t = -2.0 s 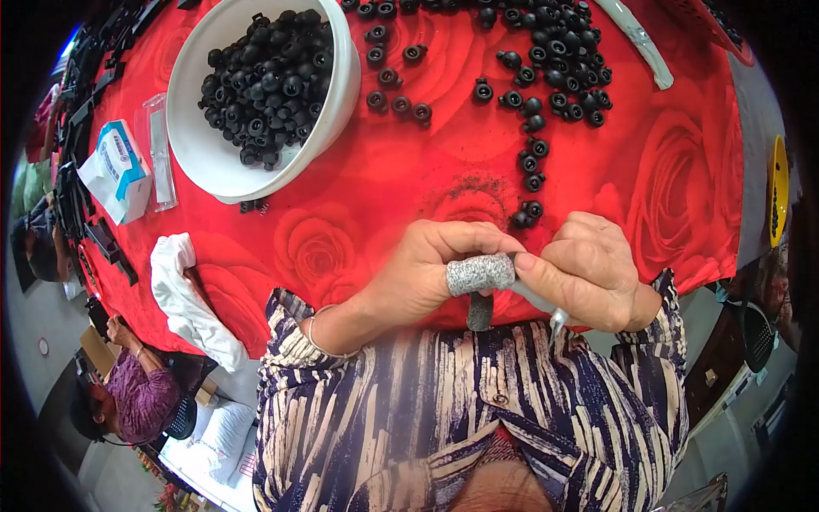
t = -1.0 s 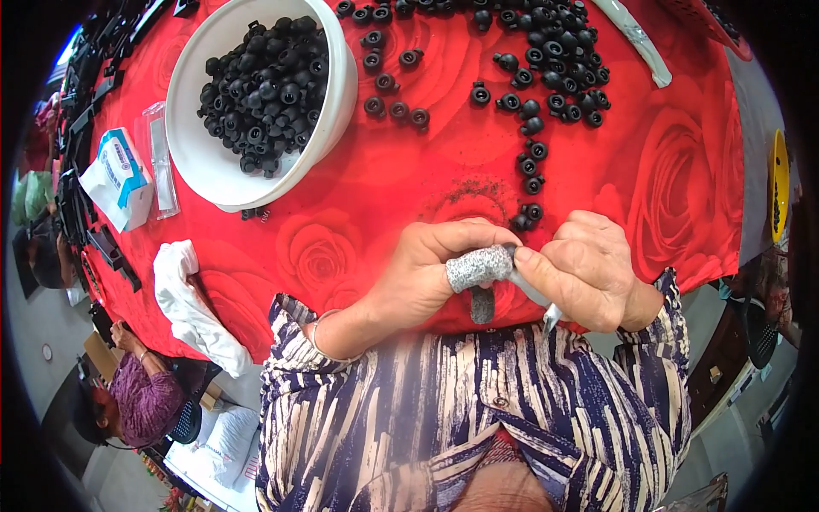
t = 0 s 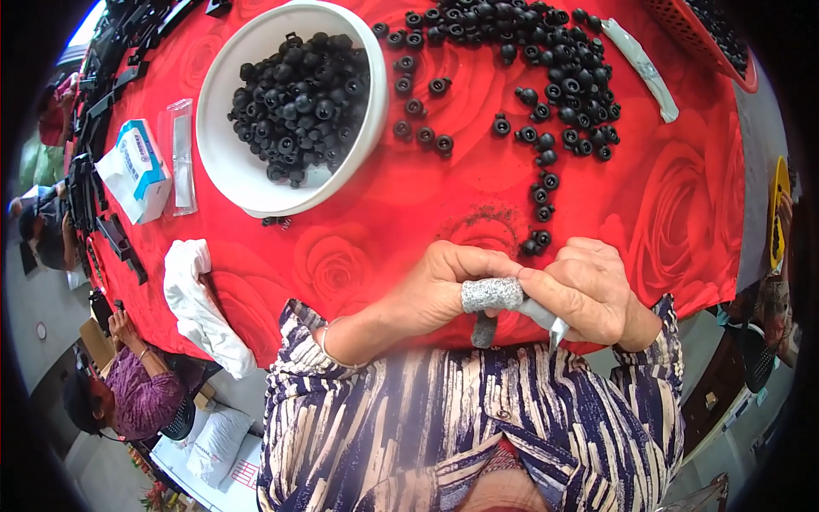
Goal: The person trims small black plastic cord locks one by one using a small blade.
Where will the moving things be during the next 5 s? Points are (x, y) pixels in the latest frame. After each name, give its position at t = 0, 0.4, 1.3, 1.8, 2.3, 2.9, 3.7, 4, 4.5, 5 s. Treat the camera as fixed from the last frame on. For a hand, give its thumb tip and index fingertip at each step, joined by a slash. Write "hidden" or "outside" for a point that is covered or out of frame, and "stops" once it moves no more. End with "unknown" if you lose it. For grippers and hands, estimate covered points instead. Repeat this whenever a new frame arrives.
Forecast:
small metal blade: (557, 334) (560, 321) (525, 255) (530, 289) (527, 248) (523, 255) (532, 306) (567, 321) (605, 273) (579, 278)
black plastic cord lock: (522, 287) (514, 265) (514, 268) (504, 243) (514, 262) (513, 268) (511, 255) (524, 268) hidden hidden
left hand: (512, 293)/(526, 285) (505, 273)/(520, 258) (501, 277)/(519, 257) (486, 246)/(506, 228) (500, 264)/(522, 254) (500, 270)/(521, 258) (484, 249)/(512, 245) (510, 270)/(526, 256) (344, 182)/(342, 156) (512, 247)/(505, 228)
right hand: (544, 306)/(524, 272) (535, 294)/(531, 266) (526, 271)/(530, 239) (523, 289)/(527, 264) (528, 263)/(531, 231) (526, 267)/(529, 237) (526, 273)/(524, 244) (531, 279)/(547, 273) (572, 224)/(597, 217) (550, 249)/(570, 228)

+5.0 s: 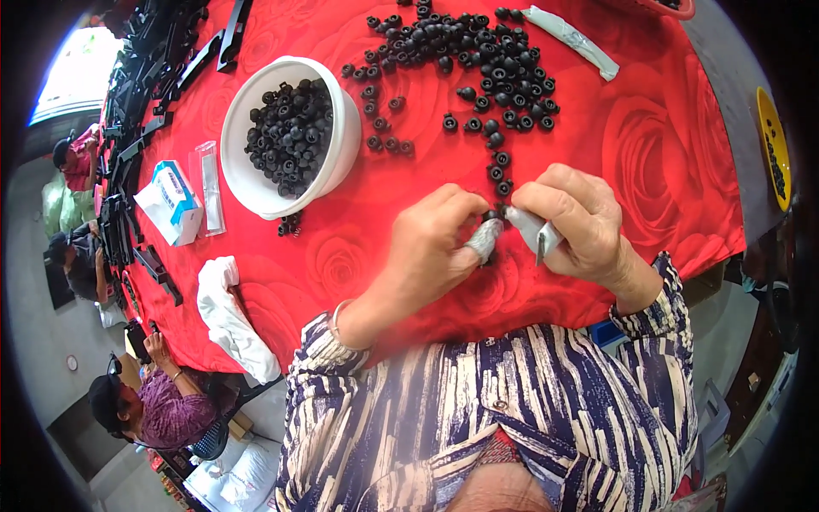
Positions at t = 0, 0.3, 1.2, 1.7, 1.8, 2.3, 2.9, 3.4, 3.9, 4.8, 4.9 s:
small metal blade: (545, 242) (522, 247) (530, 277) (541, 263) (530, 229) (498, 233) (499, 236) (519, 211) (500, 225) (500, 232) (500, 233)
black plastic cord lock: (491, 218) (485, 238) (488, 244) (482, 242) (480, 240) (488, 248) (489, 246) (475, 228) (487, 238) stops
left hand: (492, 233)/(481, 216) (476, 245)/(486, 234) (482, 245)/(497, 237) (479, 252)/(497, 241) (476, 251)/(492, 239) (482, 260)/(496, 241) (482, 255)/(500, 240) (468, 235)/(485, 221) (479, 245)/(496, 230) (478, 249)/(497, 234) (479, 249)/(498, 236)
right hand: (514, 222)/(520, 195) (493, 253)/(480, 223) (503, 256)/(490, 229) (508, 265)/(502, 233) (519, 252)/(500, 209) (510, 238)/(499, 211) (504, 243)/(498, 217) (515, 217)/(508, 192) (505, 236)/(502, 209) (508, 240)/(504, 215) (505, 243)/(503, 217)

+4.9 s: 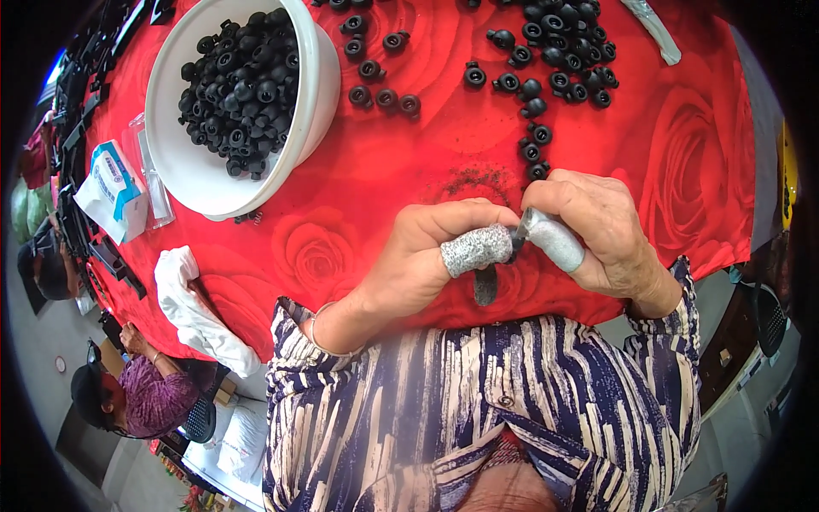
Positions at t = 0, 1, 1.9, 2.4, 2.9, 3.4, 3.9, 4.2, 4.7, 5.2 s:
small metal blade: (525, 225) (529, 275) (511, 276) (552, 282) (546, 294) (566, 292) (566, 275) (570, 294) (575, 300) (575, 310)
black plastic cord lock: hidden hidden (501, 251) (525, 243) (520, 260) (526, 269) (525, 254) (521, 256) (526, 249) (522, 248)
left hand: (498, 244)/(519, 226) (494, 226)/(515, 208) (270, 168)/(227, 130) (498, 237)/(520, 219) (509, 259)/(520, 242) (509, 264)/(525, 251) (506, 254)/(524, 244) (509, 265)/(522, 254) (510, 261)/(529, 241) (512, 261)/(527, 241)
right hand: (529, 238)/(531, 207) (535, 247)/(517, 212) (524, 255)/(516, 239) (523, 261)/(535, 229) (518, 269)/(522, 242) (522, 279)/(527, 251) (521, 271)/(523, 234) (527, 278)/(518, 244) (531, 268)/(525, 234) (540, 268)/(535, 241)

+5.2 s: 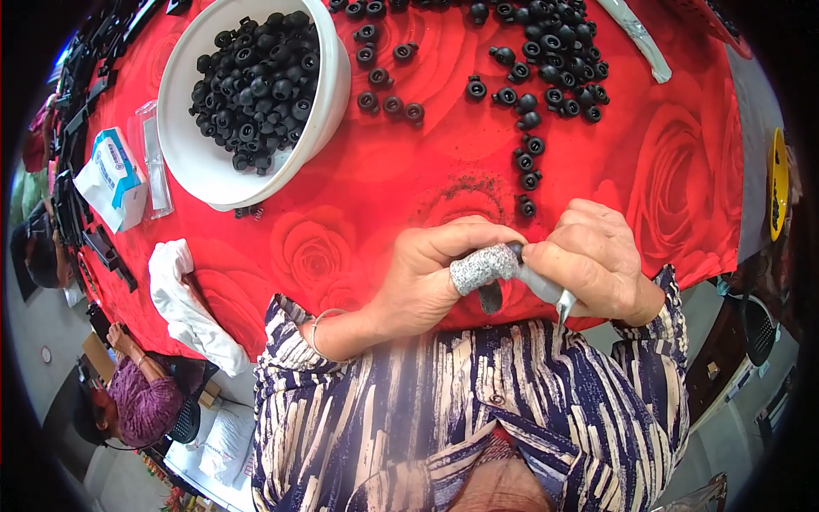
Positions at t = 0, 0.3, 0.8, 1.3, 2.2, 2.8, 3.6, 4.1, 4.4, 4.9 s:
small metal blade: (564, 308) (568, 228) (520, 226) (520, 232) (516, 281) (521, 222) (539, 252) (539, 285) (555, 293) (523, 222)
black plastic cord lock: (514, 251) (504, 243) (508, 242) (509, 246) (479, 208) (504, 237) (491, 218) (510, 246) stops
left hand: (505, 262)/(519, 244) (499, 256)/(513, 235) (499, 257)/(511, 228) (499, 259)/(513, 234) (472, 227)/(491, 204) (495, 250)/(511, 226) (474, 224)/(494, 203) (490, 254)/(514, 233) (497, 250)/(516, 232) (499, 259)/(513, 234)
right hand: (530, 270)/(527, 242) (559, 260)/(543, 210) (532, 238)/(531, 205) (533, 243)/(530, 214) (524, 281)/(529, 255) (532, 234)/(527, 203) (531, 273)/(529, 243) (512, 260)/(518, 231) (519, 269)/(530, 232) (538, 235)/(528, 200)

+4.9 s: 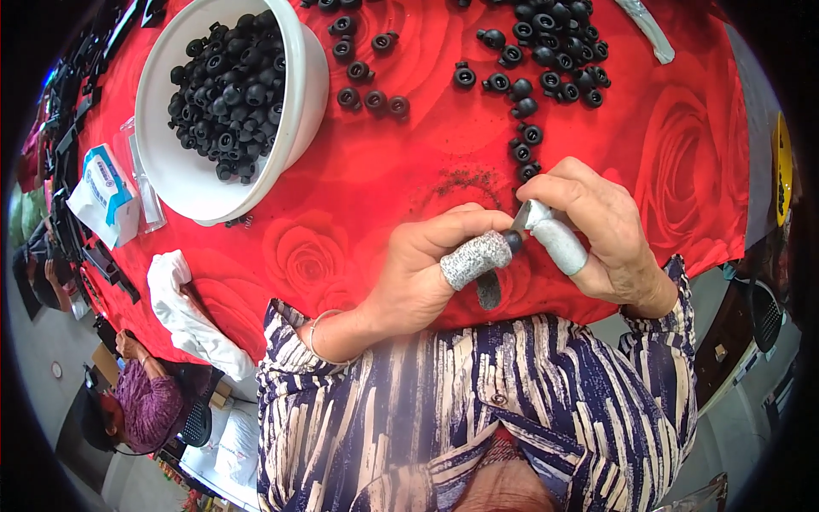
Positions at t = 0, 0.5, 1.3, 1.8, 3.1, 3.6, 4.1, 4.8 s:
small metal blade: (523, 216) (519, 223) (545, 244) (549, 245) (569, 300) (562, 309) (571, 317) (528, 222)
black plastic cord lock: (511, 241) (506, 238) (481, 201) (509, 230) (523, 247) (524, 257) (519, 253) (513, 242)
left hand: (499, 256)/(514, 228) (496, 255)/(509, 222) (465, 218)/(480, 185) (494, 254)/(501, 211) (506, 256)/(527, 237) (507, 270)/(529, 253) (506, 257)/(524, 240) (495, 249)/(515, 225)
right hand: (540, 230)/(528, 192) (534, 232)/(527, 199) (532, 261)/(533, 227) (528, 253)/(528, 217) (531, 266)/(530, 232) (543, 279)/(531, 245) (542, 279)/(537, 253) (543, 233)/(532, 199)

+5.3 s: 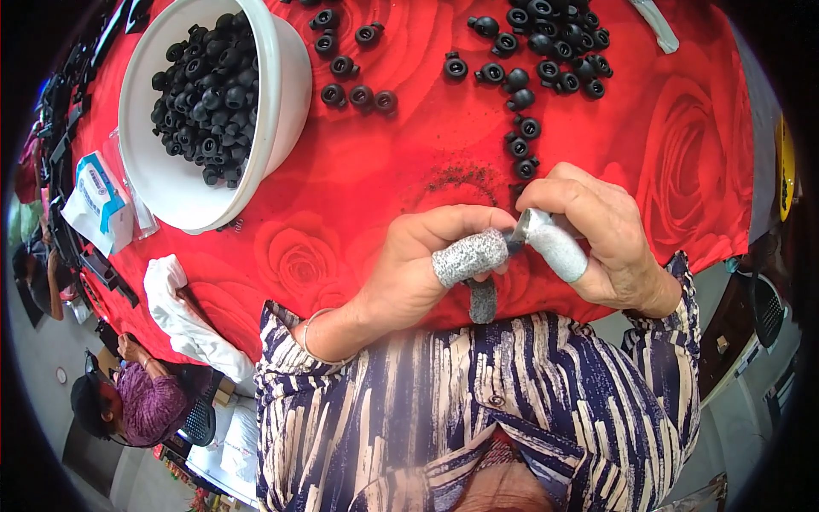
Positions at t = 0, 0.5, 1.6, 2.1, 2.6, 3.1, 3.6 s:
small metal blade: (522, 227) (502, 300) (566, 322) (607, 213) (525, 183) (521, 179) (537, 252)
black plastic cord lock: (512, 242) (465, 197) (513, 243) (465, 260) hidden hidden hidden
black plastic cord lock: (523, 168) (523, 168) (523, 168) (523, 168) (516, 158) (507, 154) (499, 200)
left hand: (491, 248)/(512, 224) (454, 206)/(488, 200) (489, 245)/(514, 228) (446, 271)/(458, 236) (208, 148)/(141, 121) (482, 214)/(474, 176) (498, 225)/(498, 188)
right hand: (534, 235)/(528, 206) (514, 289)/(514, 263) (541, 272)/(532, 254) (565, 178)/(588, 159) (535, 174)/(532, 146) (537, 173)/(532, 148) (516, 225)/(524, 198)

